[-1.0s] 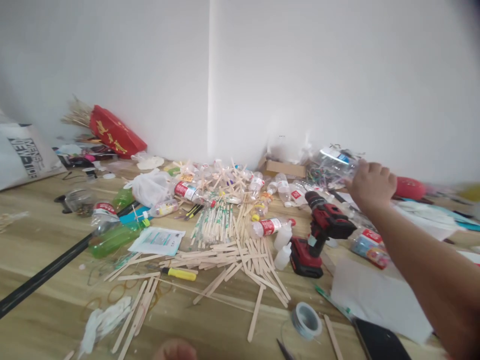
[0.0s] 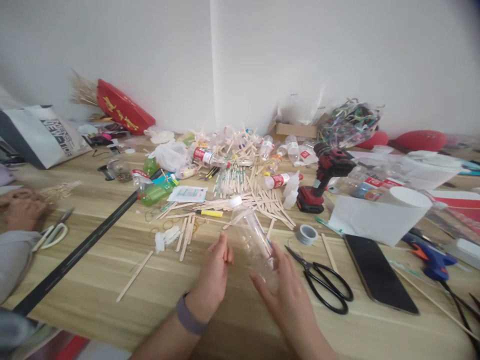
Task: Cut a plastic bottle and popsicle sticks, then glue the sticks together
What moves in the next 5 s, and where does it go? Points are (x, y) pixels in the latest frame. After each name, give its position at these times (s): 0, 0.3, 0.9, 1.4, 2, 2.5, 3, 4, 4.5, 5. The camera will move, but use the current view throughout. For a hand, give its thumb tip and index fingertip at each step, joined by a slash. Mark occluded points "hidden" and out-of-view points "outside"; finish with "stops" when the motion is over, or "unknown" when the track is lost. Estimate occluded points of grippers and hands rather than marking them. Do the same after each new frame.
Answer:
clear plastic bottle: (257, 246) (248, 246) (247, 253) (247, 283) (236, 282) (217, 207) (209, 206) (206, 195) stops
white bottle cap: (236, 204) (237, 207) (292, 239) (294, 264) (284, 260) (273, 272) (268, 279) (263, 282) (258, 269) (256, 267)
black-handled scissors: (318, 277) (318, 277) (318, 277) (318, 277) (318, 277) (318, 277) (318, 277) (318, 277) (314, 275) (305, 285)
left hand: (227, 230)/(225, 254) (254, 241)/(237, 219) (264, 259)/(259, 233) (265, 321)/(275, 273) (257, 311)/(261, 270) (224, 195)/(214, 180) (220, 214)/(207, 196) (268, 284)/(267, 273) (255, 279)/(259, 275) unknown
right hand: (258, 269)/(270, 243) (251, 286)/(260, 251) (282, 241)/(290, 244) (293, 279)/(279, 271) (284, 264)/(273, 258) (275, 281)/(262, 269) (270, 289)/(257, 276) (259, 296)/(254, 275) (317, 270)/(309, 265) (302, 274)/(305, 281)

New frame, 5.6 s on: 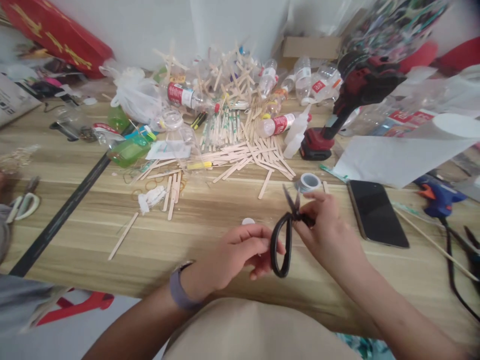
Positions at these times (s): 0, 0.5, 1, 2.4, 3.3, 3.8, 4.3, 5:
white bottle cap: (248, 222) (249, 224) (248, 225) (252, 229) (252, 229) (253, 229) (254, 229) (249, 212)
black-handled scissors: (291, 225) (368, 189) (343, 200) (267, 218) (253, 218) (250, 218) (248, 219) (270, 207)
left hand: (272, 245)/(278, 253) (245, 233)/(249, 217) (246, 232)/(250, 222) (253, 237)/(244, 221) (234, 207)/(238, 201) (212, 190)/(211, 182) (211, 190)/(209, 181) (243, 206)/(245, 203)
right hand: (296, 213)/(301, 201) (376, 171)/(340, 163) (341, 183)/(318, 182) (275, 223)/(273, 231) (278, 230)/(274, 233) unknown

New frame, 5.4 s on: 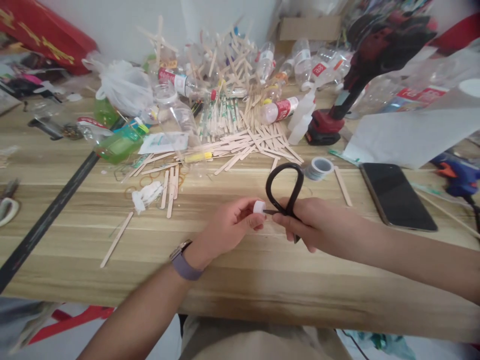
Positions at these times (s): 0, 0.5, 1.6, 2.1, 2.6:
white bottle cap: (259, 209) (260, 210) (244, 192) (239, 193) (238, 197)
black-handled scissors: (289, 207) (297, 217) (300, 237) (281, 232) (281, 232)
left hand: (269, 213)/(268, 212) (270, 220)/(263, 206) (243, 192)/(252, 187) (234, 187)/(247, 188) (233, 189)/(246, 195)
right hand: (271, 216)/(281, 230) (269, 218)/(283, 239) (278, 226)/(290, 238) (293, 232)/(280, 236) (375, 122)/(371, 122)

